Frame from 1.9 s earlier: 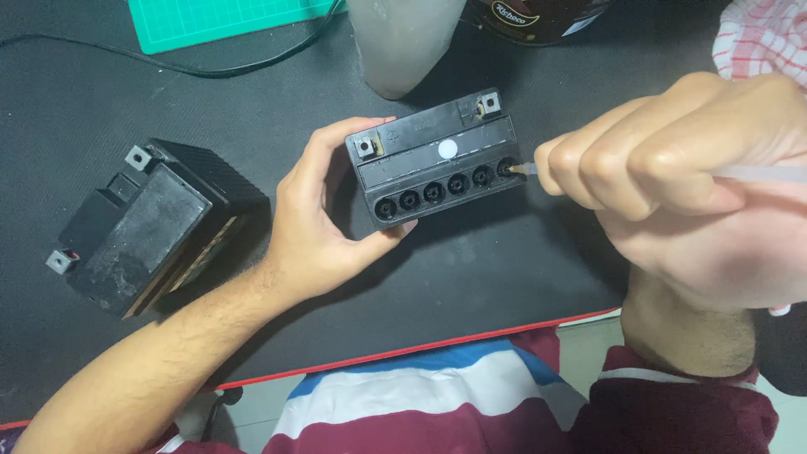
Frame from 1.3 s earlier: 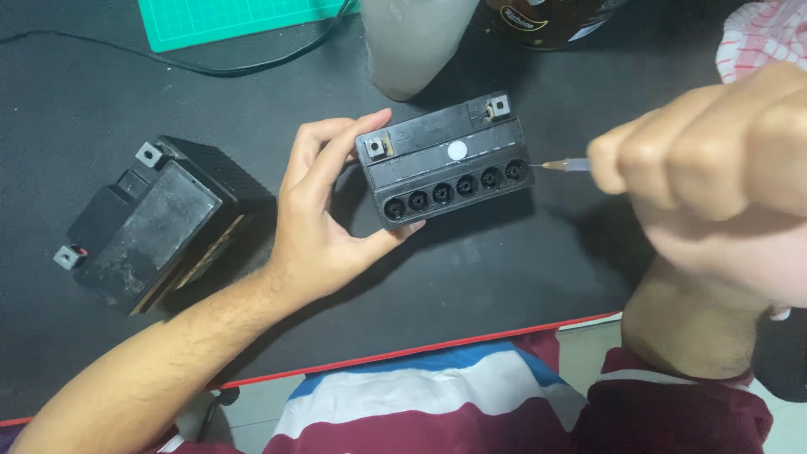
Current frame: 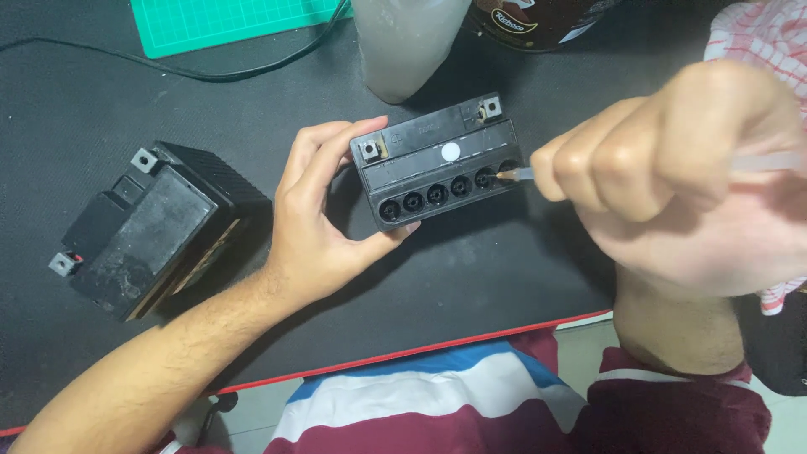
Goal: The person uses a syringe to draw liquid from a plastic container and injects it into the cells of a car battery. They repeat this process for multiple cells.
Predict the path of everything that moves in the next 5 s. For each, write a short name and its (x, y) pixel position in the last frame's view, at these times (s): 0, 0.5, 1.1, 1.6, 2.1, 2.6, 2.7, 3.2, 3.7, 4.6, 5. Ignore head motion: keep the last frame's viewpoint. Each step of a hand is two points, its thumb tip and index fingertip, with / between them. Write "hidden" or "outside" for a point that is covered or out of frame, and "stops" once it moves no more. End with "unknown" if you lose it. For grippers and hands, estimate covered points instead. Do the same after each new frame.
clear plastic syringe with needle: (649, 168) (610, 188) (591, 190) (560, 200) (536, 200) (531, 209) (524, 210) (500, 212) (497, 228) (490, 245) (554, 198)
left hand: (416, 217)/(380, 124) (415, 215)/(380, 124) (414, 217)/(380, 126) (413, 214)/(378, 126) (413, 215)/(378, 126) (414, 216)/(377, 127) (414, 215)/(377, 126) (415, 215)/(377, 126) (411, 216)/(374, 127) (408, 220)/(377, 135) (412, 224)/(381, 143)
right hand: (788, 161)/(712, 184) (762, 189)/(676, 211) (701, 204)/(683, 208) (670, 214)/(652, 220) (624, 214)/(633, 219) (628, 210)/(629, 225) (618, 214)/(616, 226) (570, 224)/(587, 230) (588, 239)/(579, 227) (574, 276)/(586, 269) (705, 262)/(674, 253)

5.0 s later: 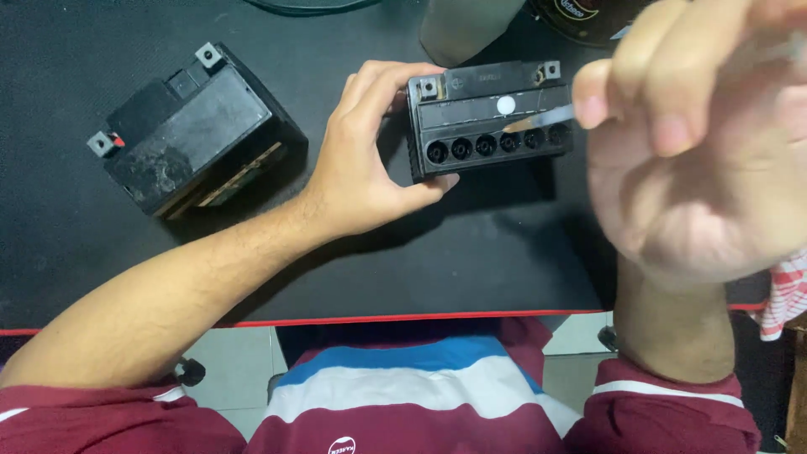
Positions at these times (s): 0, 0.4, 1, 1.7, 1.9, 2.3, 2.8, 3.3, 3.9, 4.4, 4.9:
clear plastic syringe with needle: (637, 96) (687, 60) (680, 90) (650, 73) (642, 75) (649, 81) (630, 87) (623, 70) (636, 76) (644, 81) (651, 45)
left hand: (449, 172)/(438, 80) (450, 175)/(442, 79) (449, 179)/(440, 87) (449, 179)/(439, 88) (448, 180)/(438, 89) (448, 180)/(437, 87) (449, 178)/(437, 84) (455, 177)/(440, 87) (453, 179)/(444, 87) (454, 175)/(443, 81) (453, 170)/(446, 64)
right hand: (795, 141)/(753, 151) outside/(777, 72) outside/(772, 55) outside/(708, 28) outside/(724, 25) outside/(728, 15) outside/(750, 16) (775, 24)/outside (786, 27)/outside (797, 22)/outside outside

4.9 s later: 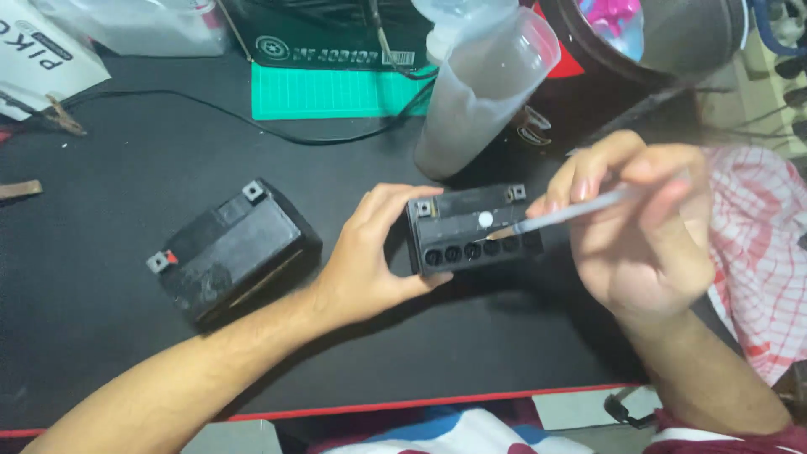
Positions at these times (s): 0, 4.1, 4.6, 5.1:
clear plastic syringe with needle: (583, 208) (594, 171) (608, 177) (798, 40)
right hand: (668, 181)/(631, 178) (654, 128)/(636, 119) (703, 134)/(669, 134) outside

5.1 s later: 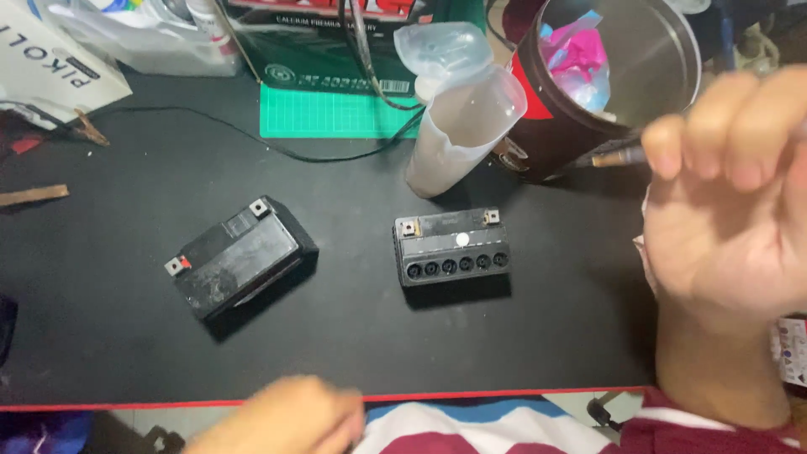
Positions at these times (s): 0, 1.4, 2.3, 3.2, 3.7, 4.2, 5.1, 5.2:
clear plastic syringe with needle: (700, 146) (495, 82) (536, 73) stops
left hand: (371, 397)/(343, 409) (482, 82)/(483, 86) (518, 74)/(508, 87) (522, 75)/(513, 80) (526, 72)/(519, 68) (520, 81)/(509, 83) (496, 96)/(497, 96) (491, 93)/(497, 93)
right hand: (802, 144)/(749, 178) (544, 51)/(524, 69) (599, 32)/(567, 70) (606, 22)/(560, 67) (572, 18)/(546, 50) (630, 3)/(602, 26) outside/(613, 14) (621, 5)/(604, 16)

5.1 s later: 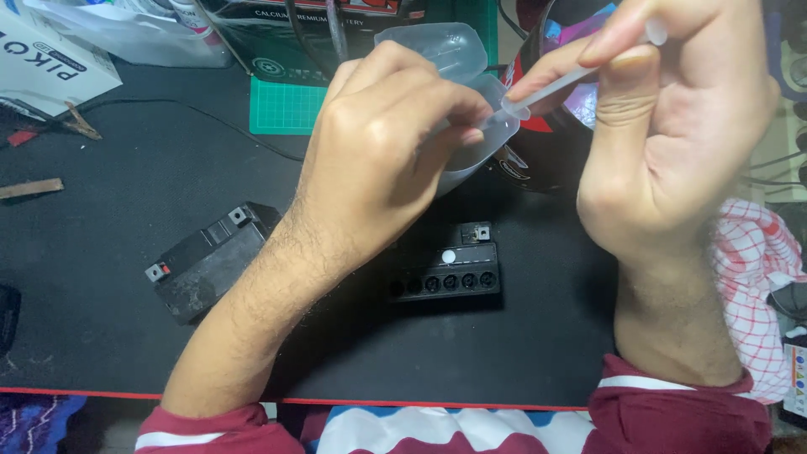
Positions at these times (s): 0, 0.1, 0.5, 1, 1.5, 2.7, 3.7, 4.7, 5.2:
clear plastic syringe with needle: (514, 108) (508, 105) (509, 99) (507, 103) (504, 109) (515, 104) hidden (563, 356) (537, 340)
left hand: (474, 120)/(472, 124) (469, 117)/(472, 120) (475, 108)/(475, 112) (474, 111)/(470, 118) (471, 106)/(469, 120) (490, 116)/(475, 114) (408, 315)/(414, 263) (431, 300)/(411, 239) (430, 299)/(412, 237)
right hand: (629, 37)/(602, 43) (602, 41)/(590, 45) (553, 47)/(560, 65) (574, 52)/(572, 57) (564, 59)/(558, 65) (554, 48)/(562, 67) (737, 128)/(756, 232) (582, 389)/(609, 371) (549, 391)/(590, 346)

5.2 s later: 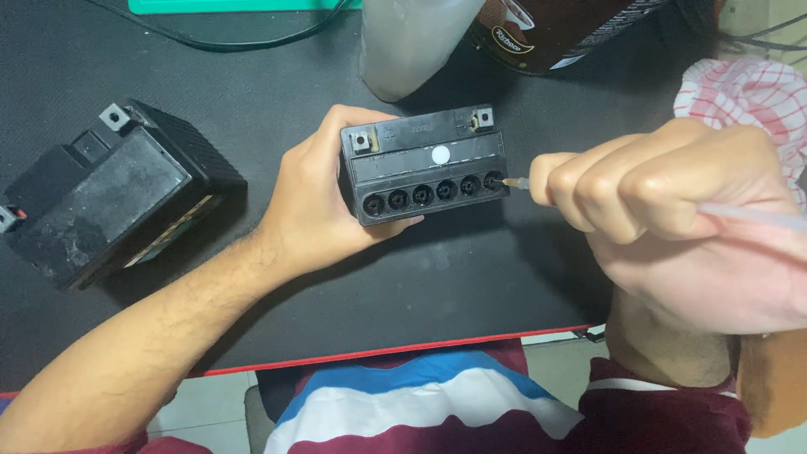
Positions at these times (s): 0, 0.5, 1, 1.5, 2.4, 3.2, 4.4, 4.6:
clear plastic syringe with needle: (656, 203) (654, 204) (627, 212) (598, 210) (560, 217) (556, 236) (551, 255) (524, 251)
black battery with six open cells and white dot: (426, 165) (425, 165) (425, 166) (425, 166) (425, 168) (436, 176) (456, 184) (456, 185)
left hand: (422, 214)/(390, 129) (424, 215)/(390, 129) (420, 214)/(389, 129) (399, 217)/(387, 124) (406, 220)/(389, 127) (416, 227)/(398, 134) (434, 236)/(419, 144) (435, 235)/(420, 143)
right hand: outside/(721, 213) outside/(706, 221) (786, 282)/(667, 244) (737, 227)/(650, 226) (675, 250)/(609, 239) (646, 267)/(628, 255) (629, 280)/(629, 290) (604, 285)/(608, 281)

